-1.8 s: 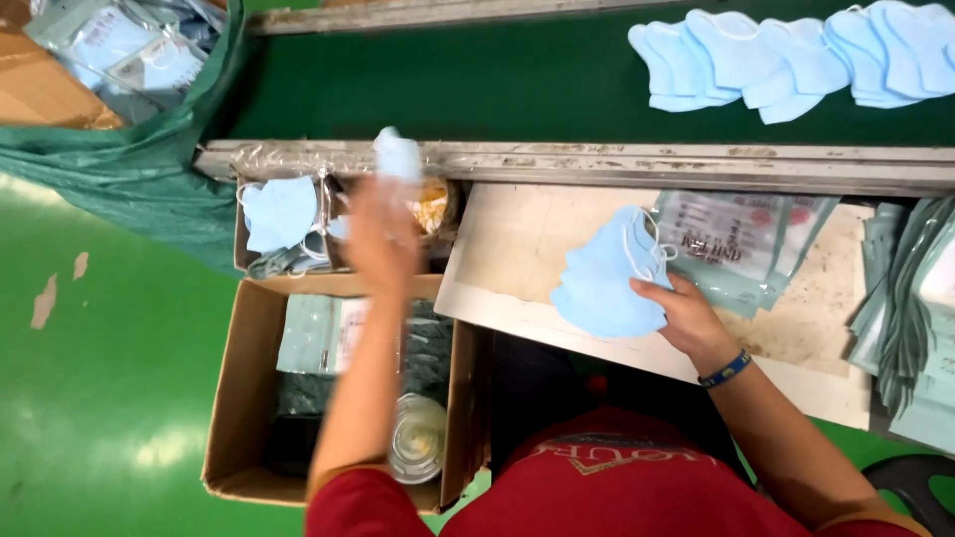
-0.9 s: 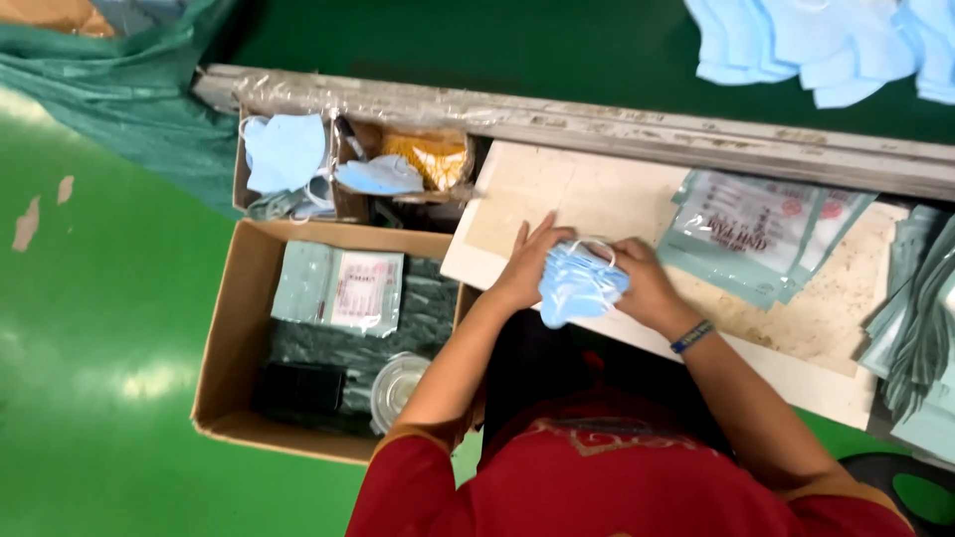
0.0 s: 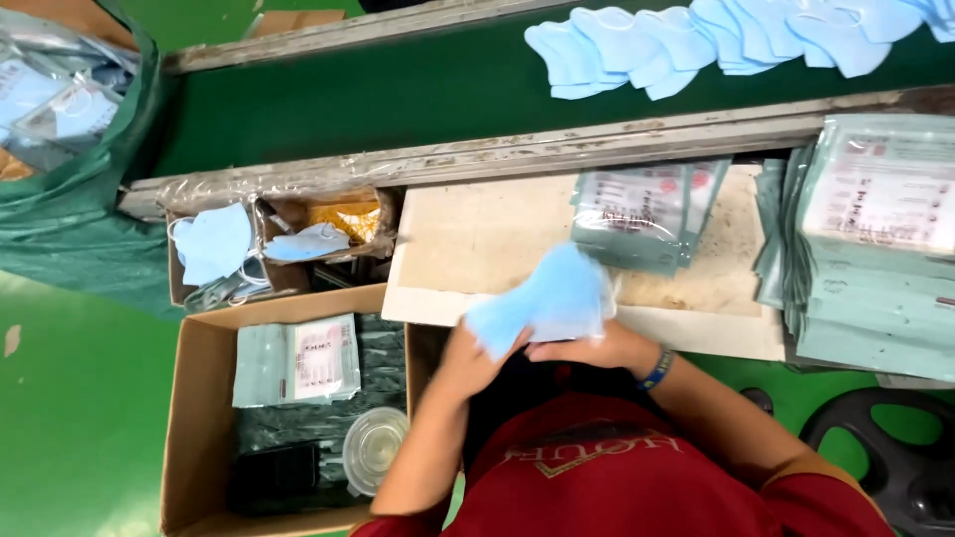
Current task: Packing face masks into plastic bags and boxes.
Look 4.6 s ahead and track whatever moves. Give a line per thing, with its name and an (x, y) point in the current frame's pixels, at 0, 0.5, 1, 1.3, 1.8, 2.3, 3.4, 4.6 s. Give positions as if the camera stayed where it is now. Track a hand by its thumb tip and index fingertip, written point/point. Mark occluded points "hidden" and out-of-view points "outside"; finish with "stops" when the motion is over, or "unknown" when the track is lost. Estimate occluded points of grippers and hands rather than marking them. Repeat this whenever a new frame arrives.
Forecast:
stack of blue face masks: (546, 301) (586, 331) (614, 361) (583, 307) (566, 260) (612, 392) hidden hidden
printed plastic bag: (633, 216) (622, 225) (617, 226) (621, 227) (612, 251) (580, 403) (55, 80) hidden
stack of blue face masks: (585, 54) (585, 54) (585, 54) (585, 54) (585, 54) (585, 54) (585, 54) (474, 243)
left hand: (523, 340)/(524, 323) (567, 326)/(583, 276) (608, 359)/(605, 315) (566, 307)/(574, 289) (558, 278)/(565, 266) (610, 402)/(607, 384) (130, 111)/(149, 118) (485, 279)/(475, 222)
right hand: (554, 339)/(539, 317) (625, 275)/(622, 263) (620, 261)/(606, 244) (621, 254)/(604, 251) (558, 305)/(560, 260) (587, 385)/(586, 356) (528, 157)/(524, 130) (528, 280)/(520, 210)

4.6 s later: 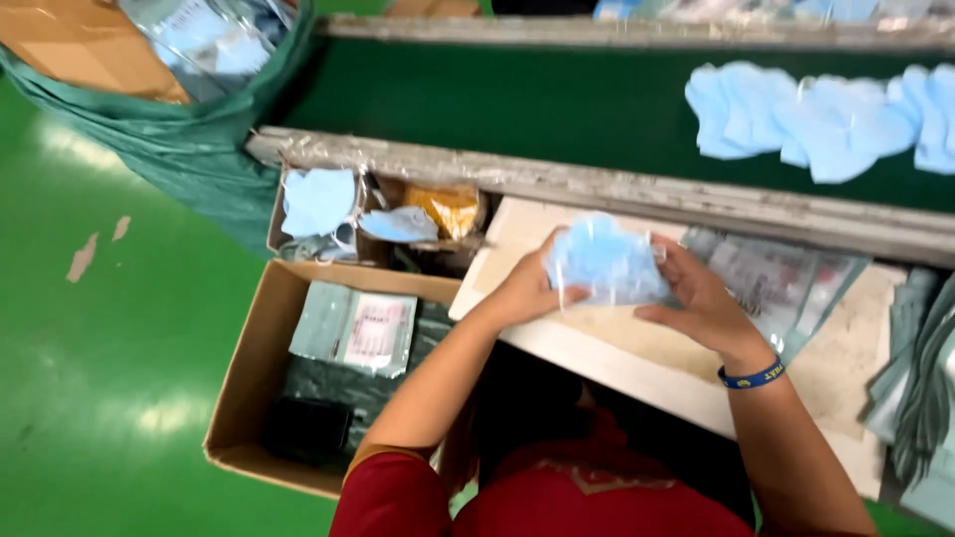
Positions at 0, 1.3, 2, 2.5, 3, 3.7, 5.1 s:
stack of blue face masks: (604, 261) (664, 341) (689, 402) (692, 390) (664, 319) (689, 349) hidden
printed plastic bag: (764, 289) (764, 289) (764, 287) (763, 290) (745, 328) (667, 343) (357, 7)
left hand: (587, 296)/(589, 236) (624, 388)/(635, 352) (681, 399)/(701, 360) (678, 389)/(694, 360) (646, 322)/(649, 309) (651, 360)/(669, 356) (374, 92)/(377, 87)
right hand: (633, 310)/(642, 236) (631, 398)/(623, 377) (738, 332)/(746, 333) (735, 308)/(721, 303) (653, 340)/(666, 300) (606, 416)/(593, 393) (773, 341)/(775, 321)

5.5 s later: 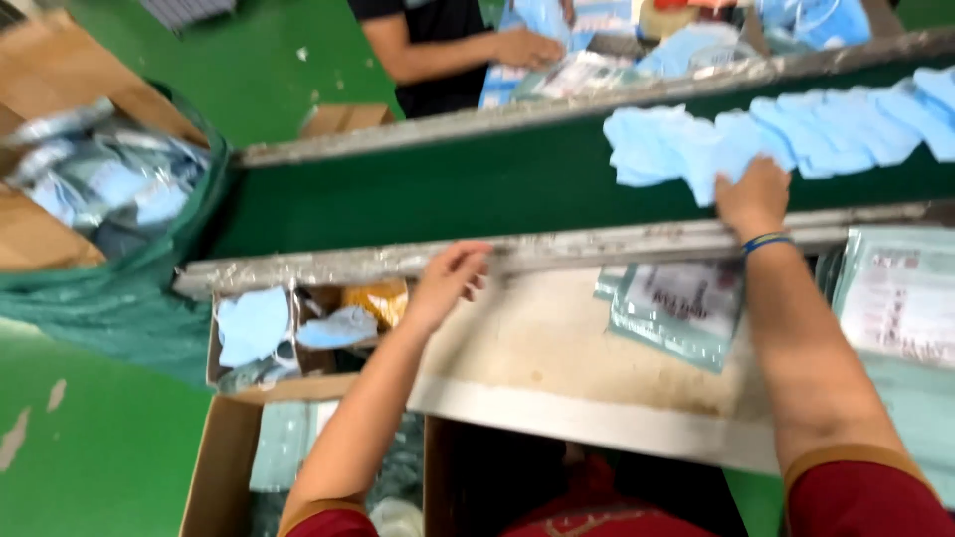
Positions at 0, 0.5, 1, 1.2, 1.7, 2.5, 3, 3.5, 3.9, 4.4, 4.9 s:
stack of blue face masks: (679, 149) (678, 155) (604, 279) (566, 363) (540, 381) (579, 361) (604, 365) (574, 381) (563, 405) (575, 396) (595, 465)
printed plastic bag: (677, 310) (677, 310) (677, 310) (677, 310) (677, 310) (677, 310) (677, 310) (677, 310) (677, 310) (677, 310) (660, 336)
left hand: (481, 256)/(489, 250) (656, 176)/(627, 160) (585, 282)/(558, 194) (555, 373)/(546, 283) (563, 398)/(552, 337) (572, 371)/(564, 339) (558, 393)/(552, 358) (567, 381)/(558, 370) (555, 397)/(562, 357) (554, 442)/(562, 372) (597, 450)/(610, 424)
right hand: (716, 177)/(754, 155) (646, 203)/(682, 184) (646, 291)/(637, 255) (600, 389)/(586, 327) (582, 384)/(589, 353) (585, 367)/(584, 340) (613, 363)/(609, 331) (611, 380)/(594, 355) (586, 409)/(583, 377) (600, 396)/(597, 369) (658, 393)/(659, 377)

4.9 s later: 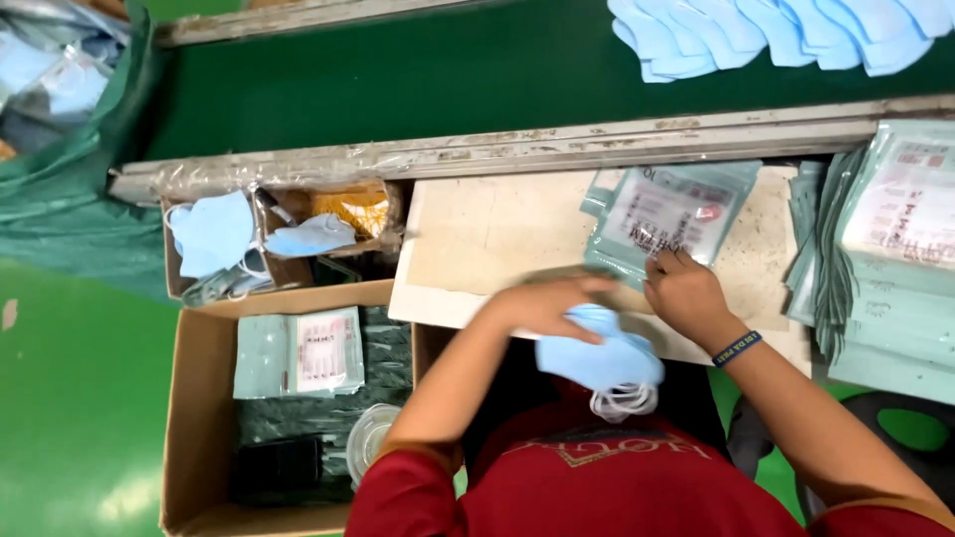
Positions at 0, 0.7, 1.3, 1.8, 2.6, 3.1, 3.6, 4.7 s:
stack of blue face masks: (601, 355) (603, 308) (595, 257) (621, 346) (609, 366) outside hidden hidden
printed plastic bag: (666, 221) (642, 230) (628, 234) (607, 342) (599, 361) outside hidden hidden
stack of blue face masks: (667, 34) (667, 34) (667, 34) (667, 34) (667, 34) (667, 34) (563, 40) (534, 258)
left hand: (594, 344)/(604, 319) (588, 303)/(601, 281) (592, 281)/(597, 257) (608, 357)/(612, 337) (589, 297)/(586, 294) (384, 119)/(367, 113) (562, 35)/(499, 23) (530, 293)/(506, 232)
right hand: (650, 286)/(652, 270) (652, 260)/(636, 255) (601, 293)/(599, 255) (619, 339)/(600, 308) (675, 288)/(675, 288) (603, 108)/(604, 96) (552, 115)/(578, 75) (558, 289)/(556, 255)

